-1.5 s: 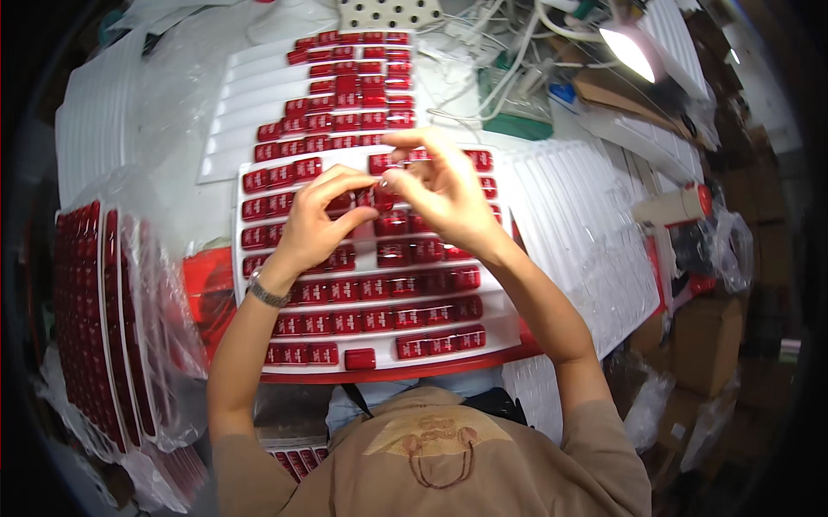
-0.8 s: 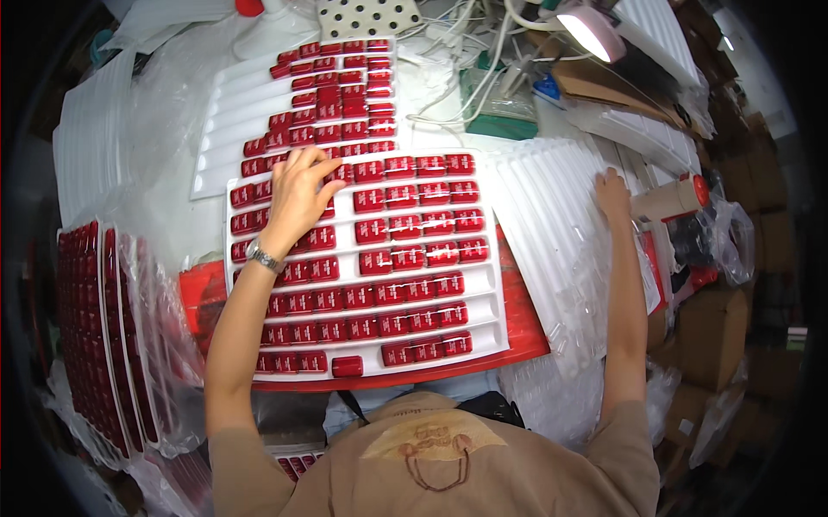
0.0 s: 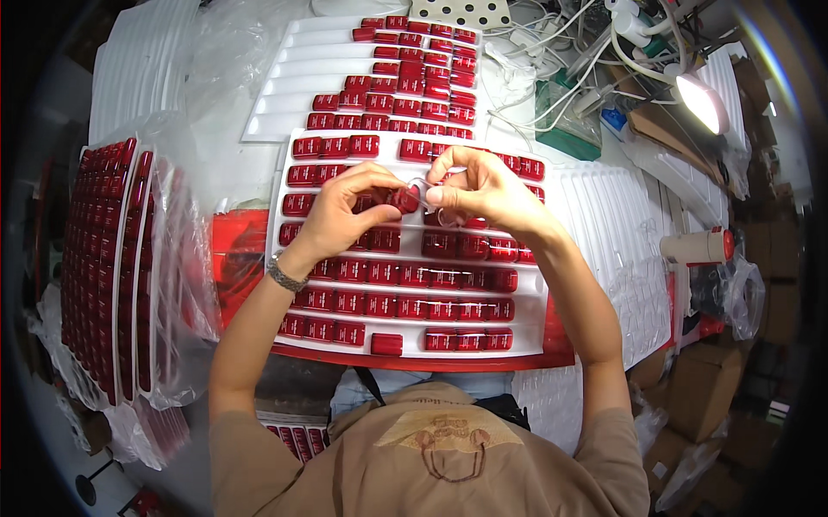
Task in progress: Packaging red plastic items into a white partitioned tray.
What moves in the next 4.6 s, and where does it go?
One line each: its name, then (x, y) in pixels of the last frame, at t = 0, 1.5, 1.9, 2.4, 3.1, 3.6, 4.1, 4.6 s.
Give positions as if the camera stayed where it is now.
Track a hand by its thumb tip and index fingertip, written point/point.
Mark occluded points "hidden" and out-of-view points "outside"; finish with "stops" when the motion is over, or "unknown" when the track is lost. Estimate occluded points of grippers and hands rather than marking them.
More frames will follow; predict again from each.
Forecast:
red plastic cap: (404, 199) (405, 201) (393, 203) (385, 233) (393, 242) (359, 234) (362, 251) (374, 240)
clear plastic inserts: (430, 196) (441, 184) hidden hidden hidden hidden hidden hidden
clear plastic inserts: hidden hidden hidden hidden hidden (624, 228) (563, 227) (468, 229)
left hand: (401, 216)/(405, 186) (399, 215)/(399, 190) (396, 214)/(393, 192) (385, 246)/(389, 220) (395, 259)/(398, 234) (361, 248)/(364, 223) (368, 270)/(361, 240) (368, 233)/(367, 207)
right hand: (430, 194)/(433, 194) (441, 172)/(464, 182) (401, 286)/(413, 256) (397, 294)/(393, 271) (619, 248)/(628, 242) (627, 215)/(612, 212) (363, 230)/(403, 263) (471, 216)/(462, 208)

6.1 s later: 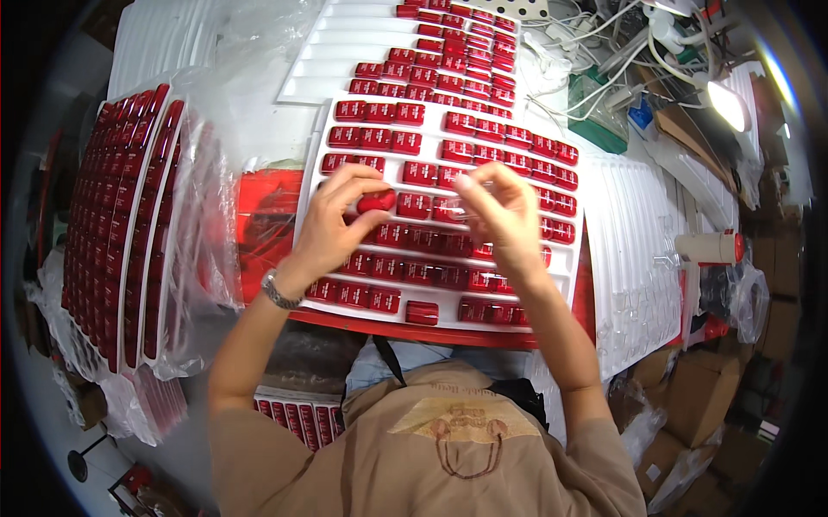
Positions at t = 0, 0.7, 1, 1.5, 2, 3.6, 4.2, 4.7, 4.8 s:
red plastic cap: (375, 202) (378, 199) (376, 199) (376, 199) (380, 198) (386, 182) (392, 184) (372, 192) (374, 201)
clear plastic inserts: (463, 200) (462, 191) (434, 175) hidden hidden (457, 188) stops
left hand: (383, 220)/(382, 192) (382, 214)/(379, 198) (369, 173)/(372, 148) (376, 174)/(378, 147) (379, 217)/(384, 190) (368, 202)/(373, 172) (376, 207)/(360, 181) (347, 205)/(349, 184) (344, 188)/(345, 166)
right hand: (458, 180)/(468, 195) (468, 187)/(458, 169) (438, 169)/(436, 147) (409, 210)/(423, 183) (432, 195)/(434, 182) (462, 170)/(447, 158) (380, 148)/(392, 153) (453, 157)/(452, 172) (459, 156)/(460, 177)

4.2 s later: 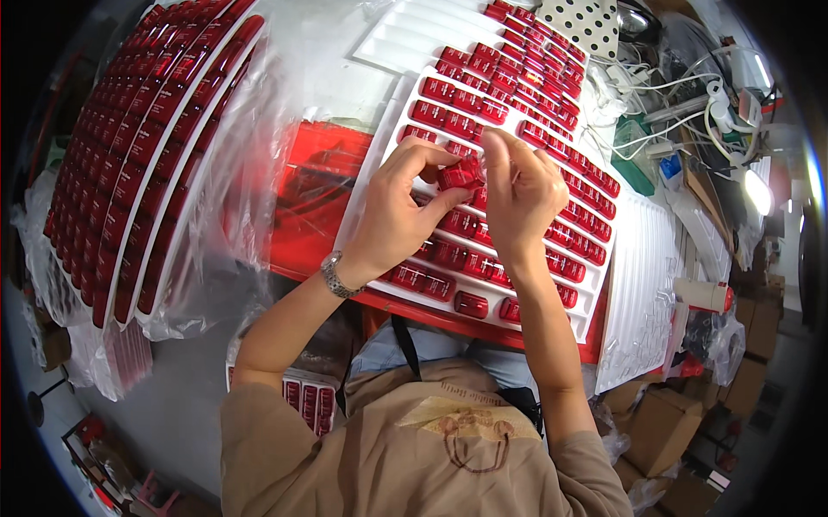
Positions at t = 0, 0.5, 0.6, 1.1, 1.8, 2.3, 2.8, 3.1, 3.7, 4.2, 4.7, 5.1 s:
red plastic cap: (459, 173) (422, 175) (439, 188) stops
red plastic cap: (440, 149) (440, 149) (439, 149) (429, 153) (473, 170) (473, 170) (473, 170) (473, 170) (473, 170) (473, 170) hidden hidden
red plastic cap: (484, 138) (484, 138) (484, 138) (482, 139) (481, 140) (493, 137) (501, 146) stops
red plastic cap: hidden hidden hidden hidden hidden hidden (450, 123) (498, 154) (475, 130) (482, 126) (473, 136) (471, 135)
red plastic cap: hidden hidden hidden hidden hidden hidden hidden hidden hidden hidden (423, 113) (448, 130)
clear plastic inserts: (533, 194) (530, 193) (529, 190) (448, 153) hidden hidden hidden hidden hidden hidden hidden hidden
clear plastic inserts: hidden hidden hidden hidden hidden hidden hidden hidden hidden (671, 256) (543, 156) (491, 127)
left hand: (461, 193)/(453, 163) (412, 182)/(420, 162) (412, 164)/(420, 143) (417, 161)/(427, 140) (486, 143)/(486, 129) (495, 152)/(502, 132) (453, 134)/(460, 115) (499, 170)/(505, 143) (476, 146)/(483, 124) (470, 142)/(479, 110) (463, 144)/(471, 129) (452, 138)/(450, 113)
right hand: (485, 137)/(488, 145) (539, 165)/(530, 178) (543, 167)/(536, 185) (451, 147)/(464, 152) (554, 163)/(552, 145) (588, 227)/(609, 208) (647, 311)/(652, 306) (660, 280)/(659, 272) (665, 253)/(675, 244) (676, 239)/(674, 234) (557, 139)/(544, 127) (484, 108)/(498, 127)

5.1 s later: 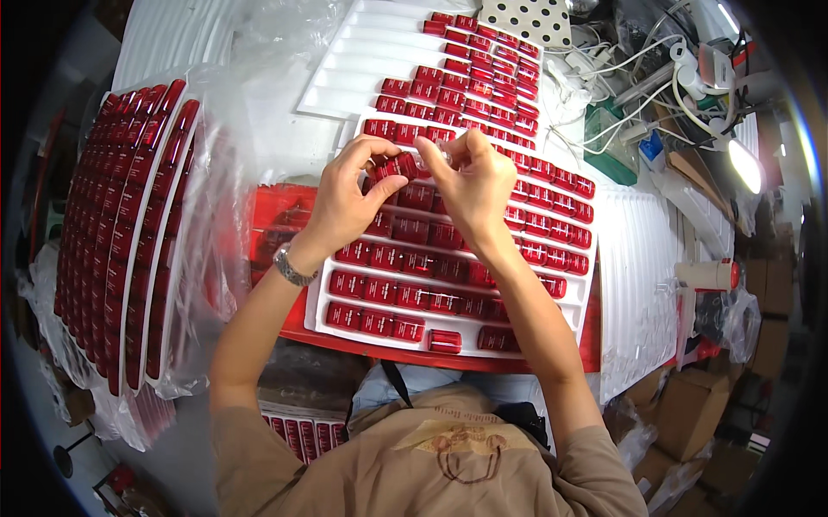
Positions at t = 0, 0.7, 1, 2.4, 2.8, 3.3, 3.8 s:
red plastic cap: (396, 168) (399, 167) (415, 200) (455, 158) (424, 158) (385, 158) (385, 158)
red plastic cap: (442, 136) (442, 136) (442, 136) hidden hidden (410, 124) (499, 190)
clear plastic inserts: (437, 156) (483, 156) hidden hidden hidden hidden hidden
left hand: (401, 176)/(394, 151) (409, 180)/(410, 149) (416, 216)/(425, 176) (453, 167)/(464, 143) (437, 140)/(444, 115) (406, 134)/(405, 119) (483, 207)/(492, 179)
right hand: (425, 139)/(446, 154) (487, 127)/(474, 124) (501, 155)/(486, 193) (469, 154)/(479, 149) (643, 295)/(654, 288) (640, 322)/(645, 315) (568, 203)/(560, 200)

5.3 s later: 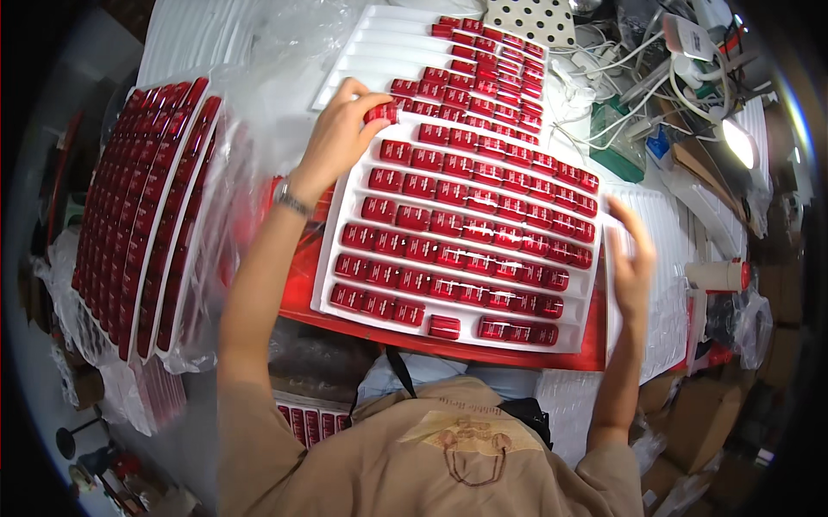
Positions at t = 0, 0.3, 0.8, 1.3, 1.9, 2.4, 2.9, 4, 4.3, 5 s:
white partitioned tray: (466, 230) (466, 223) (445, 211) (441, 218) (486, 229) stops
red plastic cap: (380, 114) (412, 124) hidden hidden hidden hidden hidden hidden hidden hidden
red plastic cap: hidden hidden hidden hidden (561, 266) (568, 265) (548, 275) (578, 274) stops
clear plastic inserts: hidden hidden hidden hidden (651, 267) (604, 264) (557, 276) hidden hidden hidden
left hand: (385, 122)/(389, 100) (401, 121)/(403, 96) (311, 145)/(349, 131) (334, 157)/(334, 139) (547, 271)/(553, 254) (554, 274)/(557, 252) (531, 283)/(540, 263) (534, 310)/(541, 286) (521, 332)/(533, 310) (521, 308)/(527, 276)
right hand: (605, 228)/(609, 198) (606, 308)/(606, 290) (574, 298)/(577, 266) (674, 270)/(684, 269) (659, 259)/(652, 251) (603, 267)/(602, 252) (544, 279)/(552, 261) (650, 297)/(655, 291) (639, 286)/(638, 279) (650, 319)/(656, 310)

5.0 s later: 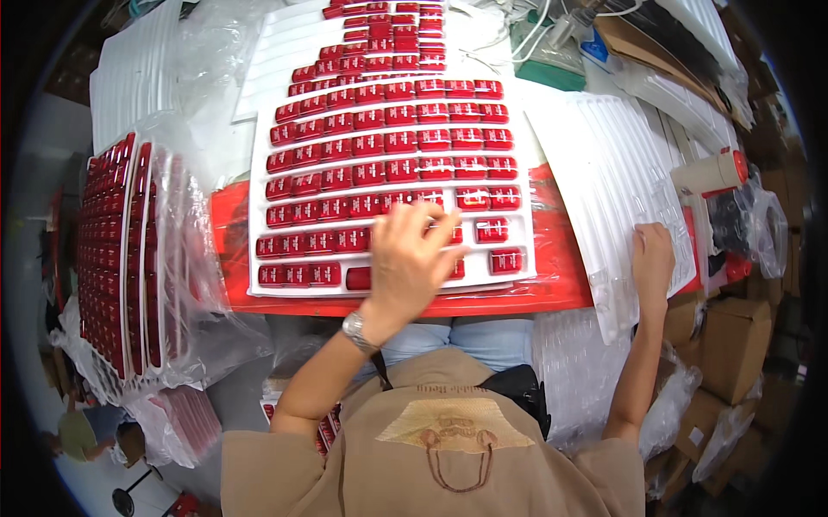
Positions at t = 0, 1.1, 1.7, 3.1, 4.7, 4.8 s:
left hand: (461, 253)/(455, 216) (428, 215)/(423, 185) (439, 214)/(436, 185) (400, 208)/(403, 183) (383, 233)/(379, 210) (381, 224)/(379, 201)
right hand: (641, 236)/(645, 224) (625, 189)/(618, 179) (655, 192)/(665, 179) (642, 152)/(656, 137) (592, 196)/(603, 185) (630, 198)/(640, 188)

